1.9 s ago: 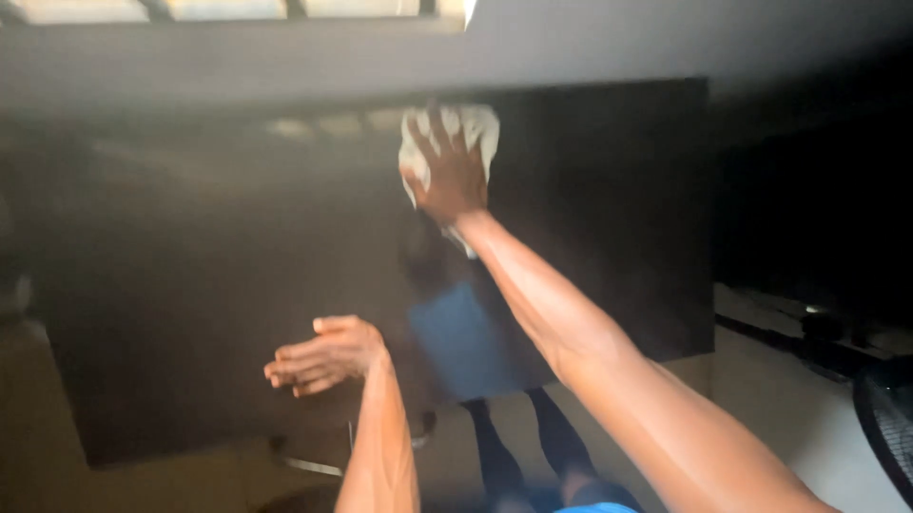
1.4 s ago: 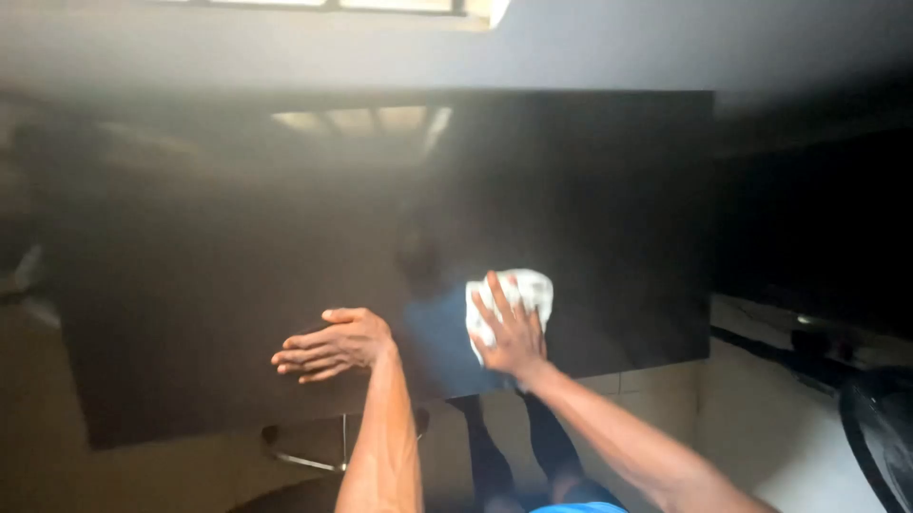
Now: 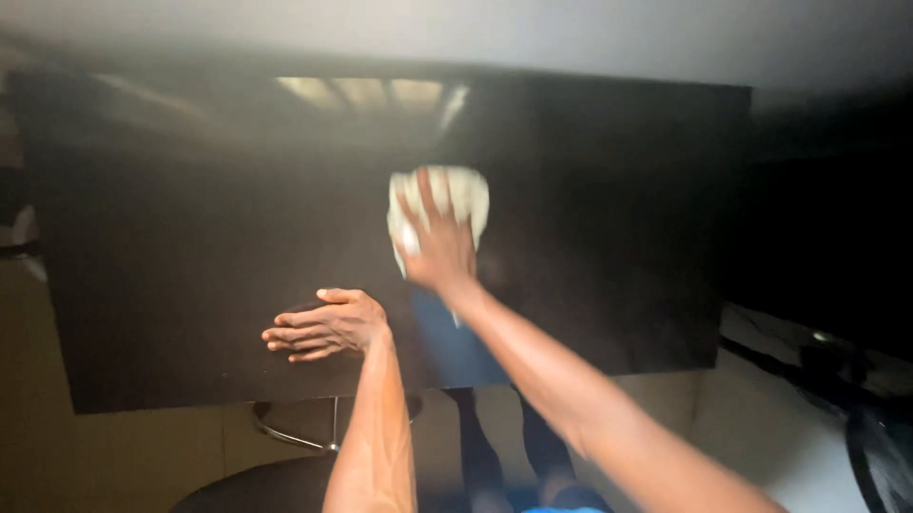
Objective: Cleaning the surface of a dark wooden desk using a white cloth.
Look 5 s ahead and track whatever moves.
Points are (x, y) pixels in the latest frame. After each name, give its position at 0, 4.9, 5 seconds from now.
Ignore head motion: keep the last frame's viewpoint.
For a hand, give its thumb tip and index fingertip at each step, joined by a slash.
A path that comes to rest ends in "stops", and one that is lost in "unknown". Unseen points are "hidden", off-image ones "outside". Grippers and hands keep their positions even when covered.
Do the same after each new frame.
white cloth: (438, 211) (654, 268) (660, 232)
right hand: (396, 245)/(396, 191) (609, 278)/(631, 237) (613, 241)/(639, 198)

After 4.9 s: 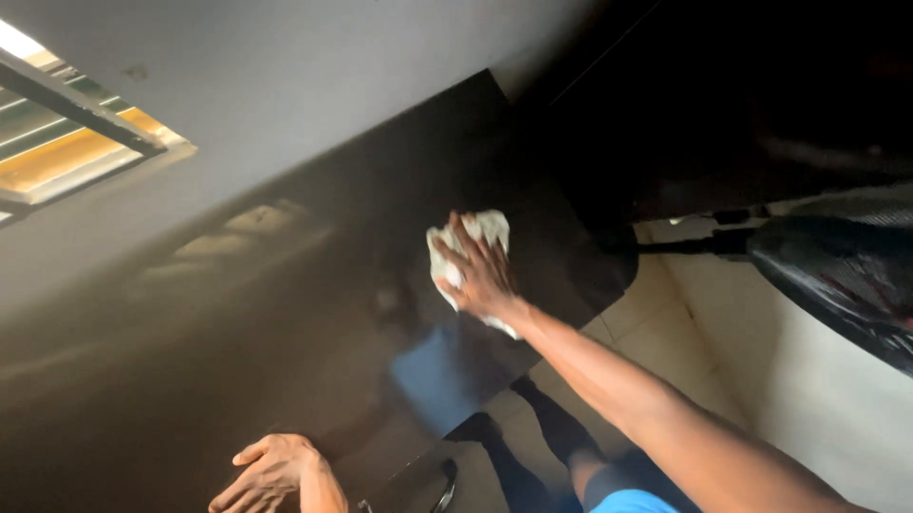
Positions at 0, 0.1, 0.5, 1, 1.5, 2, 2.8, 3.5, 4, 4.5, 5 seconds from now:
white cloth: (469, 254) (452, 224) (428, 263) (382, 193) (441, 239) (458, 282) (568, 253) (477, 145) (423, 248) (410, 317) (351, 335)
right hand: (439, 284)/(435, 240) (420, 253)/(416, 207) (397, 285)/(393, 238) (356, 222)/(348, 183) (422, 267)/(403, 232) (454, 317)/(429, 291) (556, 227)/(559, 216) (464, 155)/(473, 117) (406, 290)/(387, 256) (401, 350)/(376, 324) (348, 373)/(318, 350)

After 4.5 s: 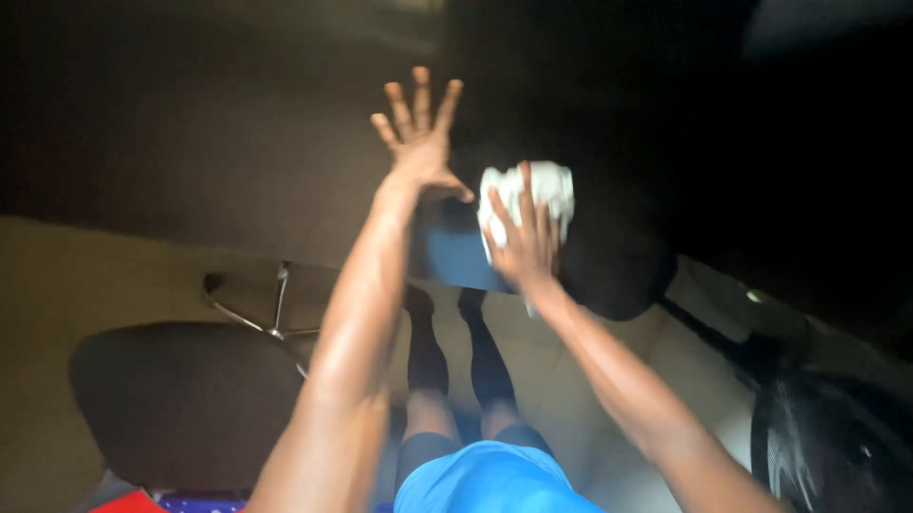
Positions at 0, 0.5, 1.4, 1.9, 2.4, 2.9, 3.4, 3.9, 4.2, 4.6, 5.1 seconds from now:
white cloth: (525, 204) (470, 175) (334, 245) (369, 247) (407, 226) (290, 191) (535, 158) (428, 140) (573, 154) (337, 207) (566, 75)
left hand: (471, 200)/(453, 81) (356, 180)/(342, 147) (205, 183)/(130, 179) (203, 183)/(134, 186) (183, 188)/(118, 191) (209, 181)/(146, 178) (206, 175)/(137, 174) (203, 176)/(142, 175) (211, 172)/(150, 168) (220, 177)/(157, 175) (258, 184)/(174, 177)
right hand: (488, 225)/(493, 185) (434, 205)/(433, 162) (354, 275)/(297, 271) (386, 274)/(335, 271) (398, 254)/(377, 222) (297, 229)/(285, 190) (493, 145)/(519, 125) (402, 170)/(394, 125) (539, 143)/(568, 121) (359, 257)/(314, 212) (498, 80)/(522, 51)

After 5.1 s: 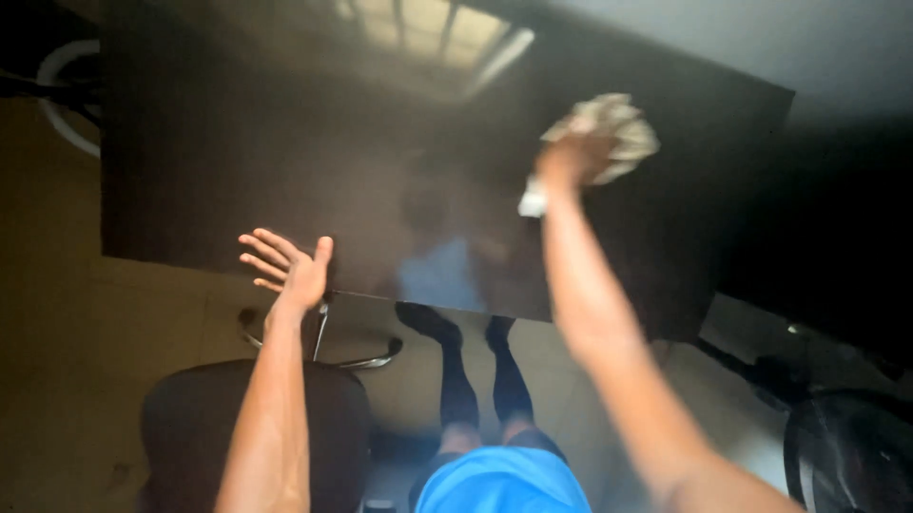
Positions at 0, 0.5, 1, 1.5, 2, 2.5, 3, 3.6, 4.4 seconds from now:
white cloth: (599, 140) (547, 261) (475, 108) (582, 186) (418, 273) (330, 147) (377, 271) (227, 210) (148, 219)
left hand: (327, 236)/(254, 230) (308, 231)/(245, 226) (313, 233)/(257, 229) (309, 235)/(257, 231) (302, 234)/(250, 235) (296, 245)/(246, 248) (282, 248)/(231, 256) (252, 261)/(223, 259) (175, 321)/(176, 307)
right hand: (537, 142)/(559, 118) (534, 287)/(522, 257) (446, 138)/(471, 99) (545, 210)/(560, 164) (442, 314)/(390, 283) (321, 186)/(294, 143) (371, 296)/(342, 270) (234, 252)/(196, 223) (193, 252)/(117, 247)

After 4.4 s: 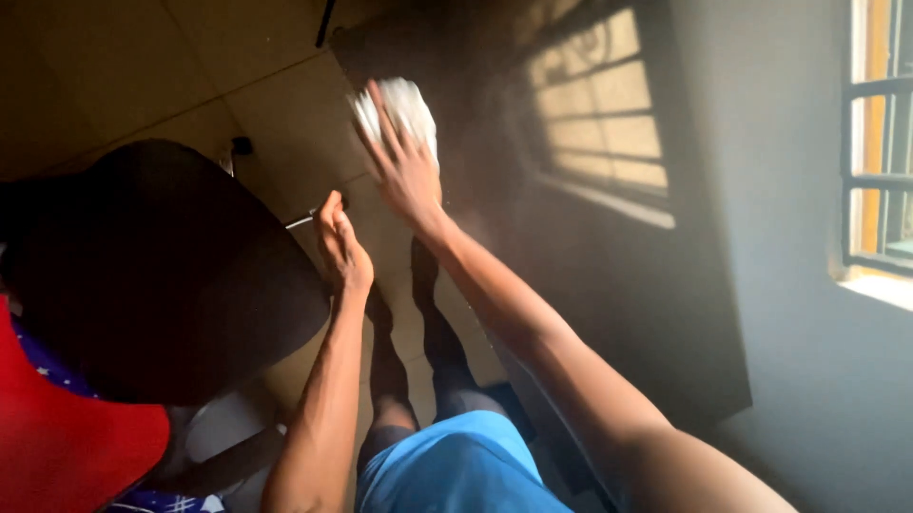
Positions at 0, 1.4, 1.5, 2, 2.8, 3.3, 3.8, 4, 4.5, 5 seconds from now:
white cloth: (397, 123) (342, 88) (330, 62) (435, 225) (476, 246) (484, 169) (431, 108) (400, 46) (499, 233) (450, 137)
left hand: (338, 217)/(335, 195) (327, 214)/(340, 202) (323, 213)/(335, 201) (329, 211)/(344, 196) (361, 174)/(361, 178) (368, 199)/(365, 202) (374, 203)/(370, 207) (376, 203)/(374, 208) (381, 213)/(388, 219) (374, 219)/(369, 227)
right hand: (392, 172)/(358, 119) (343, 141)/(317, 104) (332, 123)/(309, 83) (423, 258)/(404, 221) (452, 274)/(455, 236) (470, 218)/(443, 170) (407, 157)/(392, 99) (385, 116)/(358, 52) (491, 267)/(470, 225) (436, 192)/(421, 139)

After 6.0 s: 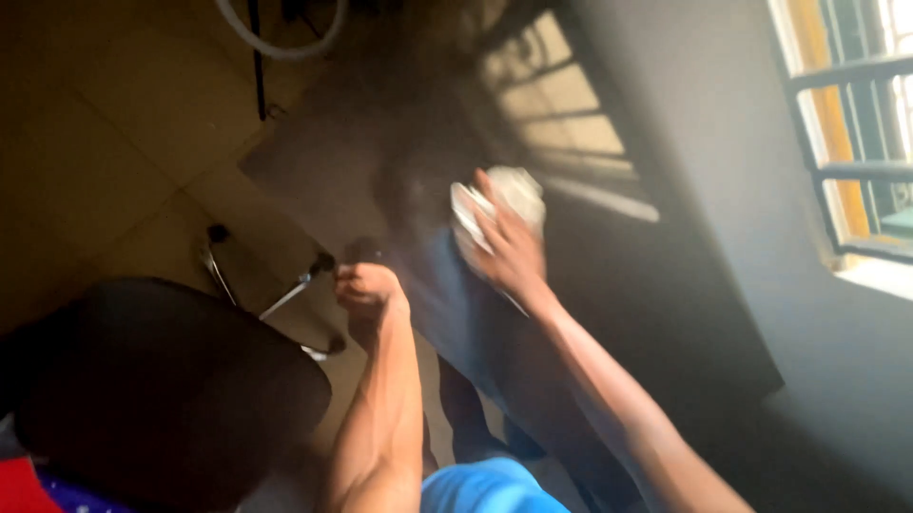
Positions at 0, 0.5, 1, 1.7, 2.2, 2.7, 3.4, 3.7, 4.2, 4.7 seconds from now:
white cloth: (498, 214) (459, 170) (482, 150) (519, 118) (343, 125) (627, 266) (543, 331) (692, 243) (596, 339) (709, 218)
left hand: (342, 273)/(354, 278) (369, 283)/(366, 286) (372, 277)/(366, 285) (369, 273)/(367, 279) (364, 265)/(353, 272) (356, 265)/(349, 268) (344, 271)/(338, 274) (345, 268)/(339, 267) (332, 266)/(329, 266) (337, 268)/(333, 268)
right hand: (479, 240)/(477, 193) (431, 204)/(438, 170) unknown

